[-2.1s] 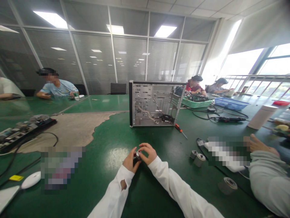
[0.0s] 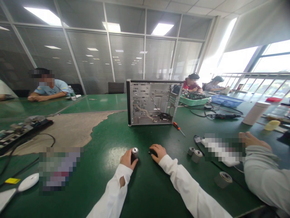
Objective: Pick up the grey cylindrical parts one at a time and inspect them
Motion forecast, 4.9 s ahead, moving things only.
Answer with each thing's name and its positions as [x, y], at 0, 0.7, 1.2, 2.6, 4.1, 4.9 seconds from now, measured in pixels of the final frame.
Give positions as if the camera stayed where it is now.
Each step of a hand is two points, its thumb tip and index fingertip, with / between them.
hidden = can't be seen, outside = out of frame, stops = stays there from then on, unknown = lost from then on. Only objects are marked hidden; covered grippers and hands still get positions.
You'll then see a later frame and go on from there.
grey metal cylinder: [135, 153] [157, 168] [205, 167] stops
grey metal cylinder: [223, 180] [223, 180] [223, 180] hidden [140, 152] [131, 143]
left hand: [136, 159]/[133, 149] [141, 166]/[146, 161] [141, 165]/[146, 161] [142, 164]/[146, 161] [137, 158]/[134, 146] [128, 143]/[125, 141]
right hand: [153, 155]/[150, 149] [157, 174]/[154, 163] [187, 171]/[183, 161] [209, 162]/[206, 160] [141, 157]/[143, 142] [143, 142]/[143, 140]

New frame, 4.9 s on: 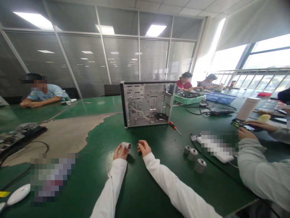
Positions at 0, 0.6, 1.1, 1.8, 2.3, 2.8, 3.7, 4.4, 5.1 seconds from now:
grey metal cylinder: [126, 146] [121, 147] [126, 148] [125, 147] [126, 149] [128, 149] [128, 148] [131, 151] [129, 151]
left hand: [124, 146]/[122, 145] [119, 148]/[123, 146] [122, 147]/[123, 146] [124, 149]/[119, 143] [123, 148]/[126, 145] [132, 153]/[127, 145] [125, 148]/[124, 145] [134, 153]/[132, 145] [132, 156]/[127, 144]
right hand: [139, 145]/[139, 142] [139, 147]/[138, 145] [139, 147]/[138, 146] [139, 148]/[139, 146] [139, 148]/[139, 146] [139, 148]/[139, 146] [139, 147]/[138, 146] [139, 148]/[139, 147] [132, 149]/[131, 146]

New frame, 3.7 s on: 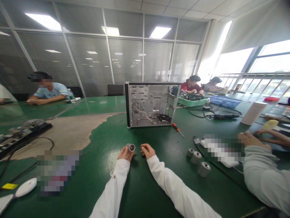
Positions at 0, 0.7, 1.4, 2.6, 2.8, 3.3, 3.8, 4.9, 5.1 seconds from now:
grey metal cylinder: [131, 148] [135, 150] [132, 151] [133, 151] [133, 151] [141, 159] [176, 180] [226, 183] [226, 183]
small dark metal insert: hidden hidden [133, 148] [148, 150] [148, 150] [148, 150] [148, 150] hidden hidden
left hand: [128, 148]/[127, 145] [137, 153]/[135, 145] [135, 155]/[130, 143] [131, 158]/[130, 144] [131, 157]/[130, 144] [137, 158]/[137, 147] [145, 163]/[144, 151] [138, 162]/[138, 154] [139, 162]/[139, 154]
right hand: [142, 147]/[141, 146] [142, 148]/[141, 147] [136, 149]/[134, 146] [154, 152]/[151, 148] [155, 152]/[151, 148] [144, 163]/[143, 149] [177, 188]/[176, 175] [150, 154]/[146, 154] [159, 163]/[155, 162]

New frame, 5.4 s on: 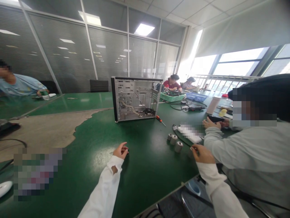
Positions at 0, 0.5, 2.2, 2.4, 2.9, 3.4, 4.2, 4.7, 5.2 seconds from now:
grey metal cylinder: [179, 147] [179, 147] [144, 150] [134, 148] [127, 143] [122, 144] [127, 145] [125, 142] [125, 141]
right hand: [192, 148]/[192, 147] [194, 148]/[194, 147] [147, 152]/[142, 142] [132, 151]/[130, 140] [128, 149]/[125, 138] [127, 149]/[127, 139] [127, 150]/[124, 141] [127, 147]/[126, 139] [127, 143]/[126, 138]

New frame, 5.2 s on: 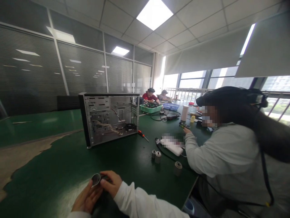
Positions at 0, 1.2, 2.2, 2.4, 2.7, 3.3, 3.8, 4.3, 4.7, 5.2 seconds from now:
grey metal cylinder: [97, 180] [108, 173] [109, 174] [109, 174] [107, 177] [101, 182] [99, 182] [108, 185] [138, 181] [165, 173]
left hand: [96, 181]/[96, 178] [107, 187]/[101, 173] [101, 190]/[97, 175] [102, 191]/[98, 176] [107, 185]/[102, 173] [105, 182]/[101, 174] [98, 189]/[99, 174] [104, 188]/[108, 182] [106, 185]/[109, 181] [105, 185]/[109, 180]
right hand: [101, 183]/[100, 173] [111, 167]/[113, 164] [109, 181]/[111, 162] [108, 181]/[111, 163] [110, 170]/[107, 168] [118, 169]/[117, 168] [124, 171]/[121, 163] [108, 190]/[103, 179] [138, 182]/[136, 176] [137, 188]/[131, 175]

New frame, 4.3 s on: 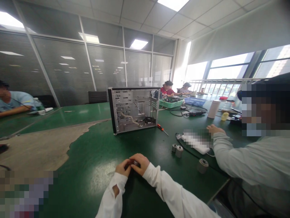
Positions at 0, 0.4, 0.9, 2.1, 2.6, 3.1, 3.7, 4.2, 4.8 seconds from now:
grey metal cylinder: [135, 163] [160, 165] [187, 164] stops
grey metal cylinder: [203, 166] [203, 166] [203, 166] hidden hidden hidden [144, 170] [125, 159] [124, 157]
left hand: [130, 165]/[133, 162] [132, 164]/[133, 161] [131, 163]/[133, 160] [131, 163]/[132, 160] [130, 163]/[132, 160] [130, 163]/[132, 160] [129, 162]/[129, 157] [127, 162]/[123, 151] [124, 157]/[119, 152]
right hand: [133, 167]/[130, 158] [159, 167]/[157, 162] [158, 172]/[152, 160] [186, 155]/[185, 152] [189, 159]/[188, 159] [203, 167]/[199, 158] [146, 176]/[142, 161] [130, 165]/[127, 150] [128, 164]/[128, 151]

